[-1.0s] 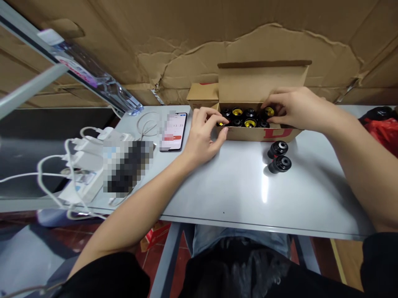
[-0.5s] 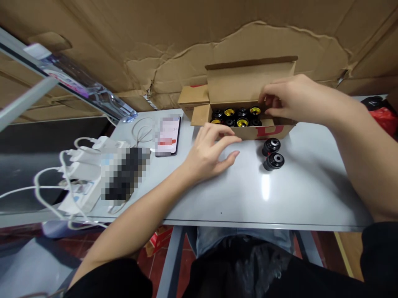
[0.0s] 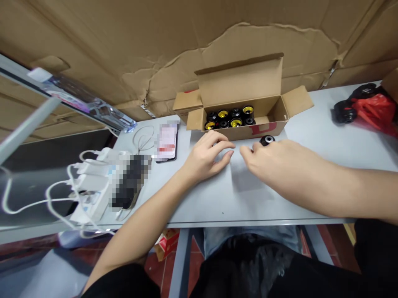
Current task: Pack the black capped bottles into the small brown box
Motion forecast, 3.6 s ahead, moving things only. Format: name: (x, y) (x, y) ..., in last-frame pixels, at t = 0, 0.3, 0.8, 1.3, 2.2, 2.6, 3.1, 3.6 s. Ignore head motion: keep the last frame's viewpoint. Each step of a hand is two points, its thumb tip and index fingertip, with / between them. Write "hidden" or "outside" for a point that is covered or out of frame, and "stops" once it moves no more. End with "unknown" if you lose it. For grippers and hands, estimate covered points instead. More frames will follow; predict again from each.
black capped bottle with red tab: (249, 162) (236, 164) (226, 131) (239, 102) (250, 98) (250, 102) (253, 99) (258, 99)
left hand: (230, 152)/(235, 148) (204, 160)/(228, 138) (228, 147)/(221, 133) (219, 138)/(221, 132) (218, 137)/(222, 136) stops
right hand: (264, 165)/(252, 165) (244, 160)/(235, 165) (226, 144)/(218, 132) (230, 111)/(233, 99) (243, 115)/(247, 98) (242, 114)/(247, 100) (247, 111)/(247, 96) (249, 108)/(251, 97)

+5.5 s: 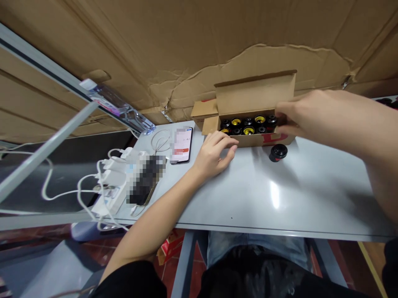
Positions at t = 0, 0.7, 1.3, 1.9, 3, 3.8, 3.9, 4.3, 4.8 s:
black capped bottle with red tab: (278, 152) (242, 141) (239, 138) (240, 132) (261, 105) (255, 114) (254, 116) (255, 117) (259, 113)
left hand: (232, 145)/(237, 145) (240, 152)/(238, 141) (233, 143)/(230, 149) (231, 139)/(231, 136) (218, 130)/(221, 128) (231, 141)/(233, 144) (233, 144)/(234, 148) (231, 145)/(231, 150) (218, 131)/(219, 141)
right hand: (277, 132)/(288, 128) (246, 149)/(230, 138) (240, 152)/(231, 138) (237, 151)/(234, 133) (254, 120)/(255, 101) (246, 129)/(243, 114) (246, 127)/(243, 115) (247, 130)/(244, 116) (253, 122)/(249, 111)

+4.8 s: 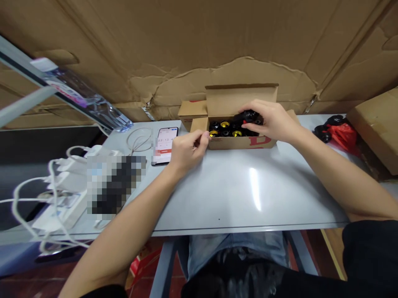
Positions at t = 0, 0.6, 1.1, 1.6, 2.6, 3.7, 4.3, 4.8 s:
black capped bottle with red tab: (248, 118) (270, 122) (268, 124) (268, 124) (270, 126) (270, 126) (260, 128) (260, 128)
left hand: (208, 133)/(207, 143) (212, 134)/(198, 152) (215, 133)/(201, 153) (211, 127)/(203, 143) (211, 128)/(205, 125) (213, 129)/(209, 124) (211, 132)/(211, 126) (211, 131)/(211, 130)
right hand: (242, 127)/(237, 116) (261, 133)/(264, 117) (261, 132)/(265, 117) (259, 133)/(260, 116) (261, 131)/(262, 122) (264, 132)/(267, 120) (262, 127)/(263, 130) (279, 108)/(279, 102)

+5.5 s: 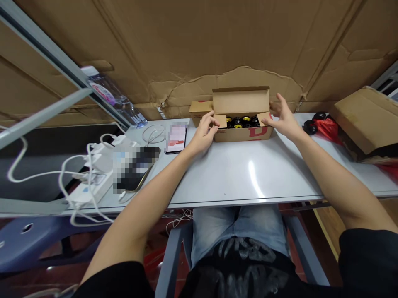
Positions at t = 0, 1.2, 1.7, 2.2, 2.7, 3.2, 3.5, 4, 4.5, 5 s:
small brown box with red logo: (241, 121) (246, 128) (247, 128) (277, 118) (267, 111) (281, 105) stops
small brown box with red logo and twine inside: (201, 108) (201, 108) (201, 108) (221, 114) (236, 131) (236, 127) (235, 126) (239, 124) (241, 116) (238, 116)
left hand: (216, 127)/(218, 127) (220, 125)/(218, 121) (218, 127)/(219, 125) (219, 115)/(214, 104) (231, 137)/(226, 118) (213, 121)/(206, 116) (204, 119)/(202, 119) (202, 117)/(200, 117) (218, 112)/(208, 102) (203, 115)/(203, 105)
right hand: (259, 120)/(273, 91) (258, 123)/(253, 117) (257, 133)/(259, 125) (283, 121)/(296, 114) (271, 115)/(275, 109) (270, 117)/(263, 119) (267, 118)/(261, 119) (268, 107)/(273, 109) (260, 114)/(263, 107) (272, 114)/(264, 107)

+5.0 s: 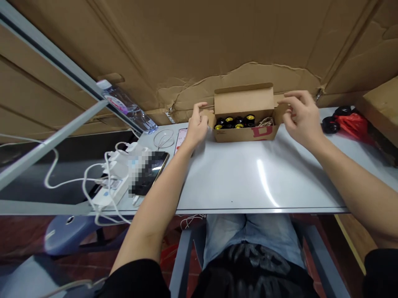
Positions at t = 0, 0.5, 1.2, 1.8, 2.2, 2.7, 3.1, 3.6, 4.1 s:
black capped bottle with red tab: (221, 123) hidden hidden (218, 121) (213, 111) (216, 128) (219, 144) (217, 144) (217, 146)
black capped bottle with red tab: (248, 123) (248, 123) (249, 122) (248, 122) (241, 111) (229, 126) (232, 144) (227, 145) (227, 146)
left hand: (209, 117)/(209, 107) (221, 126)/(221, 128) (221, 129)/(215, 124) (213, 121)/(214, 113) (208, 119)/(201, 114) (221, 139)/(225, 122) (221, 155)/(225, 143) (215, 153)/(225, 142) (218, 143)/(223, 133)
right hand: (284, 112)/(274, 105) (268, 114)/(262, 117) (254, 127)/(249, 125) (249, 126)/(245, 123) (241, 112)/(239, 108) (231, 128)/(227, 122) (235, 147)/(228, 146) (235, 146)/(229, 144) (241, 121)/(238, 124)

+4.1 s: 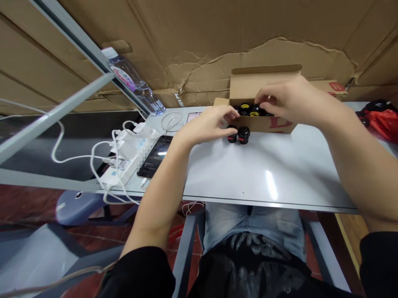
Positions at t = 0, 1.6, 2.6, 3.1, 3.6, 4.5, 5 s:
black capped bottle with red tab: hidden (275, 101) (277, 86) (269, 134) stops
black capped bottle with red tab: hidden hidden hidden hidden (253, 113) (249, 101) (224, 148)
black capped bottle with red tab: hidden hidden hidden (270, 106) (274, 101) (285, 61) (247, 125)
left hand: (233, 131)/(238, 120) (255, 133)/(263, 127) (272, 87)/(269, 83) (266, 139)/(268, 138) (254, 112)/(253, 108) (252, 108)/(251, 93) (225, 154)/(227, 145)
right hand: (262, 108)/(257, 111) (268, 99)/(270, 96) (285, 83)/(283, 77) (266, 112)/(262, 110) (273, 101)/(283, 97) (285, 78)/(298, 66) (247, 134)/(240, 124)

